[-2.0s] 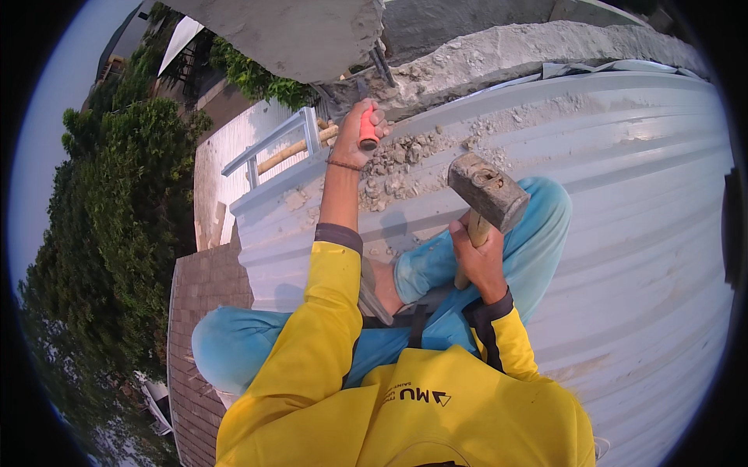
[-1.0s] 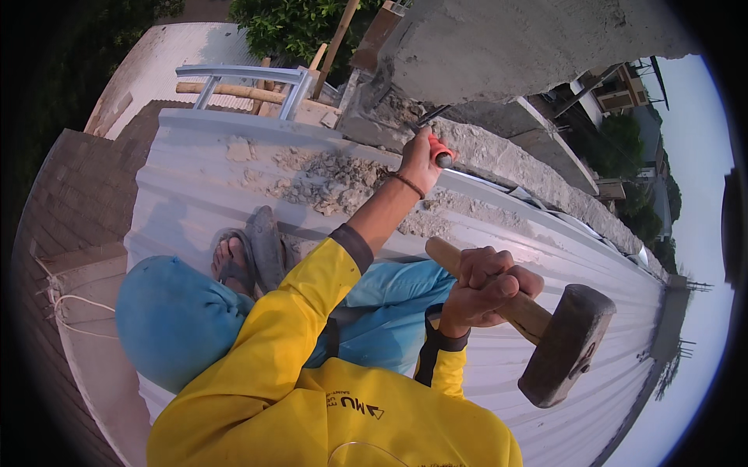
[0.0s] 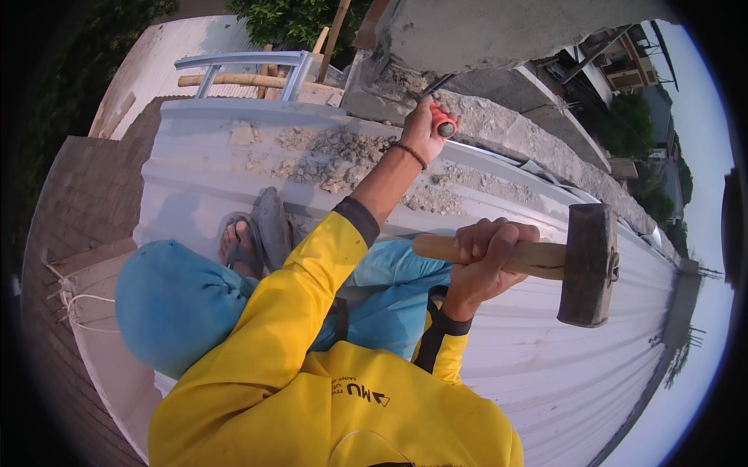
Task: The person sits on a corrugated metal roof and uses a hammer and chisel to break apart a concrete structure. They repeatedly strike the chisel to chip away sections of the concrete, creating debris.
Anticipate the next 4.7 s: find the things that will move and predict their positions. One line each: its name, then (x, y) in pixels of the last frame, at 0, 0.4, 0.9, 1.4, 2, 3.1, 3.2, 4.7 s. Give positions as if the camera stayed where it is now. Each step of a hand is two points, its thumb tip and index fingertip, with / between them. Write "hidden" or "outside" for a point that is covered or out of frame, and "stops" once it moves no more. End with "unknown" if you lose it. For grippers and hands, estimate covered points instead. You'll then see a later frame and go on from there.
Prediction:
wooden-handled sledge hammer: (543, 260) (441, 190) (429, 177) (463, 202) (423, 168) (427, 166) (429, 172) (414, 222)
chisel with orange-red grip: (438, 117) (428, 117) (423, 112) (430, 109) (423, 106) (416, 106) (416, 107) (367, 110)
left hand: (432, 95)/(435, 105) (424, 96)/(430, 106) (425, 96)/(430, 106) (424, 87)/(428, 95) (418, 88)/(427, 98) (417, 89)/(420, 101) (415, 88)/(419, 100) (388, 89)/(381, 102)
right hand: (507, 225)/(500, 238) (412, 188)/(411, 199) (406, 178)/(403, 190) (438, 171)/(436, 187) (403, 172)/(402, 180) (412, 167)/(413, 180) (413, 167)/(415, 178) (396, 223)/(396, 229)

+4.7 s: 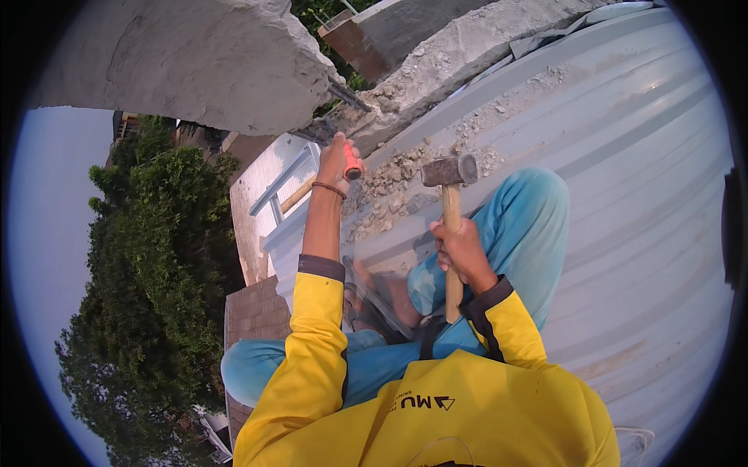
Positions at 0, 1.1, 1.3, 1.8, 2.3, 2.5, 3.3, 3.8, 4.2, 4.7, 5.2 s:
wooden-handled sledge hammer: (451, 210) (436, 204) (432, 200) (436, 197) (438, 195) (437, 192) (457, 215) (459, 218) (462, 217) (466, 211) (465, 204)
chisel with orange-red grip: (349, 156) (355, 145) (359, 146) (373, 153) (377, 148) (378, 157) (385, 168) (385, 169) (372, 149) (385, 155) (383, 157)
left hand: (344, 130)/(353, 141) (357, 116)/(365, 126) (396, 125)/(402, 136) (478, 152)/(478, 166) (483, 161)/(485, 175) (478, 160)/(479, 173) (374, 150)/(388, 157) (378, 153)/(387, 157) (368, 132)/(378, 140) (382, 145)/(391, 150) (381, 146)/(386, 150)
right hand: (432, 225)/(439, 228) (422, 222)/(427, 222) (420, 221)/(425, 217) (422, 214)/(427, 206) (423, 207)/(423, 201) (422, 205)/(424, 197) (439, 208)/(445, 213) (444, 209)/(451, 212) (447, 208)/(454, 212) (456, 203)/(457, 206) (451, 207)/(457, 208)

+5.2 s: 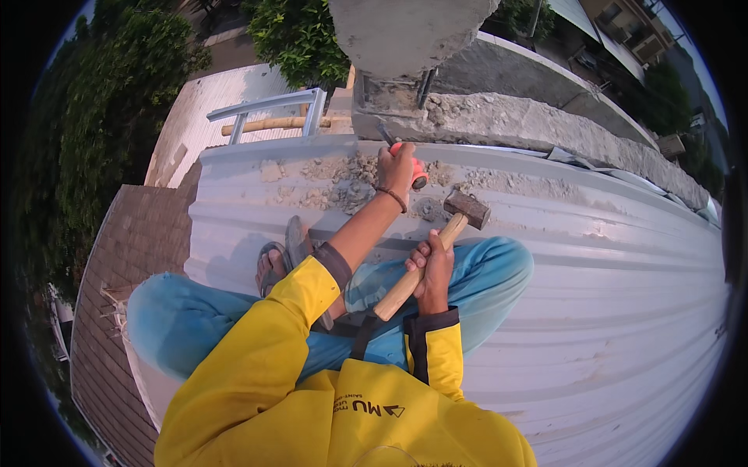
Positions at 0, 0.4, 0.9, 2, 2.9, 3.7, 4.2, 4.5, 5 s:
wooden-handled sledge hammer: (445, 236) (446, 238) (482, 246) (428, 225) (581, 315) (444, 222) (551, 300) (483, 232) (446, 225)
chisel with orange-red grip: (401, 153) (402, 158) (406, 156) (408, 148) stops
left hand: (409, 143)/(405, 148) (409, 146)/(409, 156) (413, 144)/(410, 155) (414, 133)/(412, 138) (415, 133)/(414, 140) stops
right hand: (433, 231)/(435, 235) (427, 235)/(432, 237) (457, 244)/(458, 246) (416, 218)/(415, 225) (579, 286)/(564, 287) (441, 221)/(439, 231) (550, 240)/(542, 248) (449, 238)/(451, 244) (421, 225)/(424, 234)

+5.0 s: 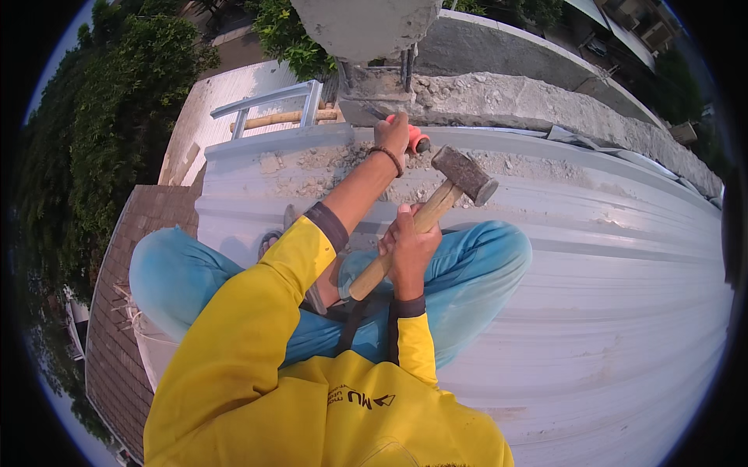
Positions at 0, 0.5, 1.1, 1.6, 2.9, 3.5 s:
wooden-handled sledge hammer: (434, 208) (421, 201) (430, 199) (485, 221) (431, 200) (429, 202)
right hand: (407, 208)/(412, 218) (413, 191)/(418, 200) (418, 188)/(427, 199) (462, 193)/(465, 203) (402, 199)/(412, 206) (402, 200)/(412, 207)

